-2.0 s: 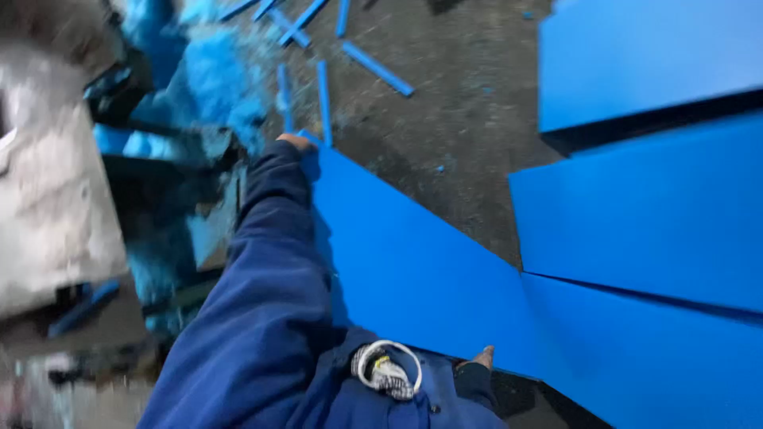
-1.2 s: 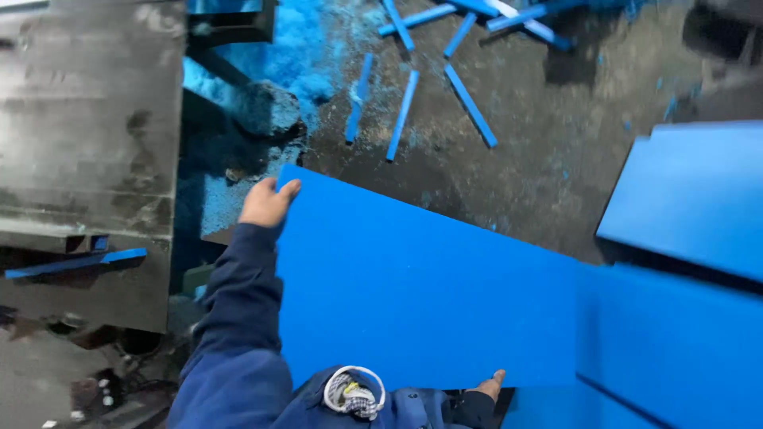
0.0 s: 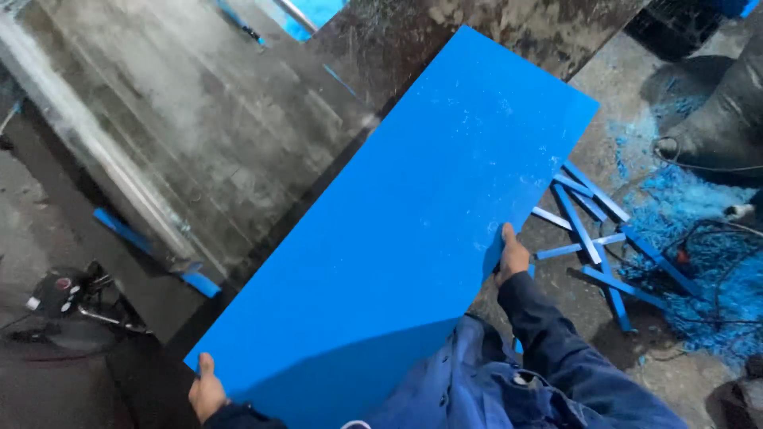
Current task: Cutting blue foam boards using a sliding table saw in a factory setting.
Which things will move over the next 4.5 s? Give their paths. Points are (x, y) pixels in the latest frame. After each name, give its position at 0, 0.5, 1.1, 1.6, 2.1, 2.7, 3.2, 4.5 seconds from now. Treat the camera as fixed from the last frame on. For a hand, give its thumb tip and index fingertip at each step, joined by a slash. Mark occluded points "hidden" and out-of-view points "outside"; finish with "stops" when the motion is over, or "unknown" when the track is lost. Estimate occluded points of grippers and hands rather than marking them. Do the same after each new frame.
long blue foam board: (399, 232) (397, 197) (361, 194) (368, 176) (409, 101) (443, 37) (390, 13) hidden
left hand: (205, 348)/(213, 359) (220, 321)/(236, 332) (171, 286)/(187, 275) (258, 283)/(258, 268) (331, 223)/(337, 221) (296, 194)/(289, 187) (139, 266)/(103, 280) (172, 250)/(149, 268)
right hand: (509, 222)/(499, 225) (428, 284)/(429, 279) (404, 270)/(406, 255) (417, 237)/(418, 222) (460, 181)/(463, 175) (407, 235)/(423, 185) (380, 156)/(394, 114) (347, 190)/(344, 140)

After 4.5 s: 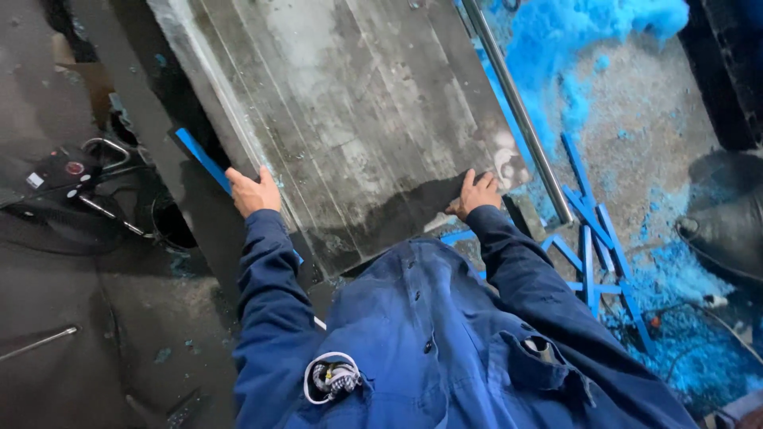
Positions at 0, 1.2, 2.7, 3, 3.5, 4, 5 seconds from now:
left hand: (263, 166)/(231, 169) (272, 157)/(242, 154) (270, 155)/(242, 156) (270, 155)/(242, 156) (270, 153)/(239, 152) (267, 151)/(238, 154) (262, 179)/(236, 189)
right hand: (445, 212)/(474, 167) (451, 229)/(487, 188) (452, 226)/(488, 183) (453, 224)/(488, 181) (453, 222)/(489, 179) (418, 205)/(438, 156) (395, 189)/(389, 146)

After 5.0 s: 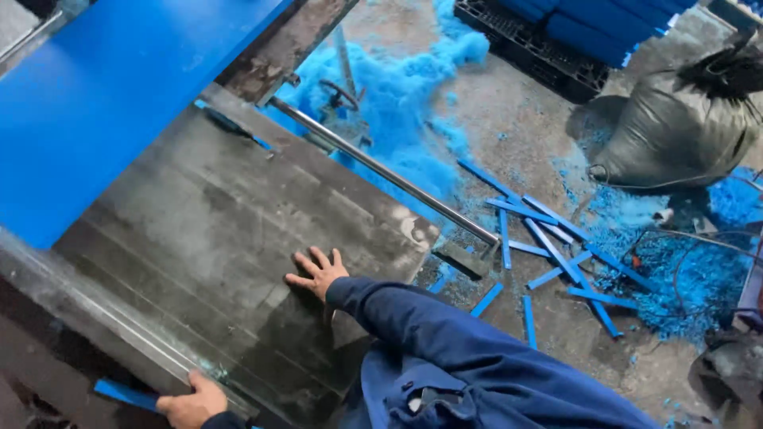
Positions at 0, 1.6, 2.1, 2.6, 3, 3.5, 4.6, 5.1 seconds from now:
right hand: (318, 297)/(284, 274) (368, 299)/(320, 247) (366, 278)/(321, 225) (337, 260)/(308, 235) (333, 274)/(284, 227) (328, 278)/(283, 228) (328, 279)/(285, 228) (328, 273)/(282, 225)

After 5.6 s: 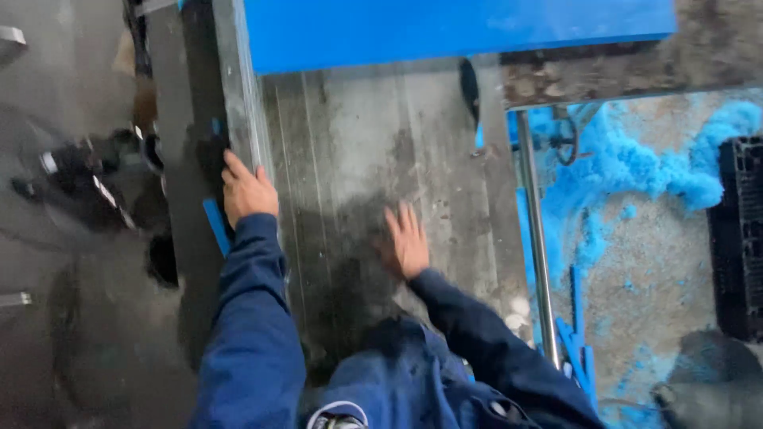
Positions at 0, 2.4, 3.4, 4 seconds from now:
long blue foam board: (453, 26) (467, 39) (498, 63) (525, 151)
left hand: (263, 165)/(225, 148) (397, 31)/(380, 11) (432, 68)/(417, 31) (446, 165)/(430, 128)
right hand: (375, 240)/(390, 207) (438, 25)/outside (471, 62)/(499, 29) (484, 161)/(513, 131)

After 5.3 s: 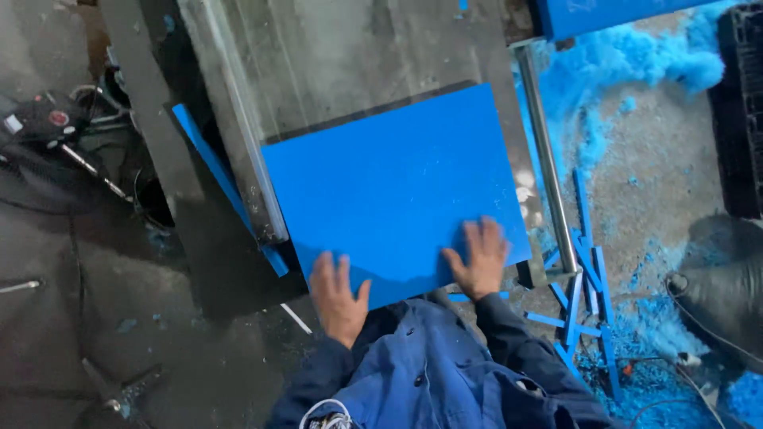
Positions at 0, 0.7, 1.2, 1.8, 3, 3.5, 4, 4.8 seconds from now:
short blue foam panel: (393, 197) (463, 208) (681, 31) outside stops
left hand: (367, 282)/(342, 256) (336, 280)/(316, 278) (435, 205)/(421, 187) (515, 114)/(512, 96) (218, 141)/(180, 144) (219, 137)/(181, 141) (220, 132)/(183, 134) (219, 106)/(193, 76)
right hand: (450, 250)/(478, 224) (536, 249)/(525, 253) (618, 176)/(608, 183) (576, 103)/(575, 99) (452, 172)/(483, 132) (454, 167)/(485, 125) (456, 166)/(487, 126) (369, 154)/(371, 110)

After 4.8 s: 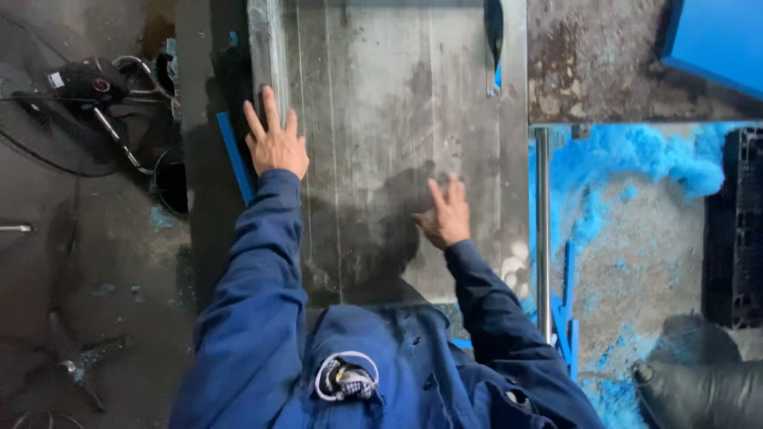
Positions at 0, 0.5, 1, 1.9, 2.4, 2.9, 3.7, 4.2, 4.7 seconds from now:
short blue foam panel with scuff marks: outside outside outside outside outside outside (409, 38) (391, 81) (377, 154)
left hand: (302, 137)/(289, 105) (306, 124)/(293, 103) (301, 111)/(292, 93) (310, 90)/(300, 72) (312, 77)/(302, 58) (310, 66)/(297, 43) (307, 75)/(286, 51) (292, 101)/(266, 76) (301, 158)/(272, 130)
right hand: (416, 218)/(433, 180) (397, 9)/outside outside outside outside outside (394, 35)/outside (377, 93)/(408, 56) (375, 207)/(403, 172)

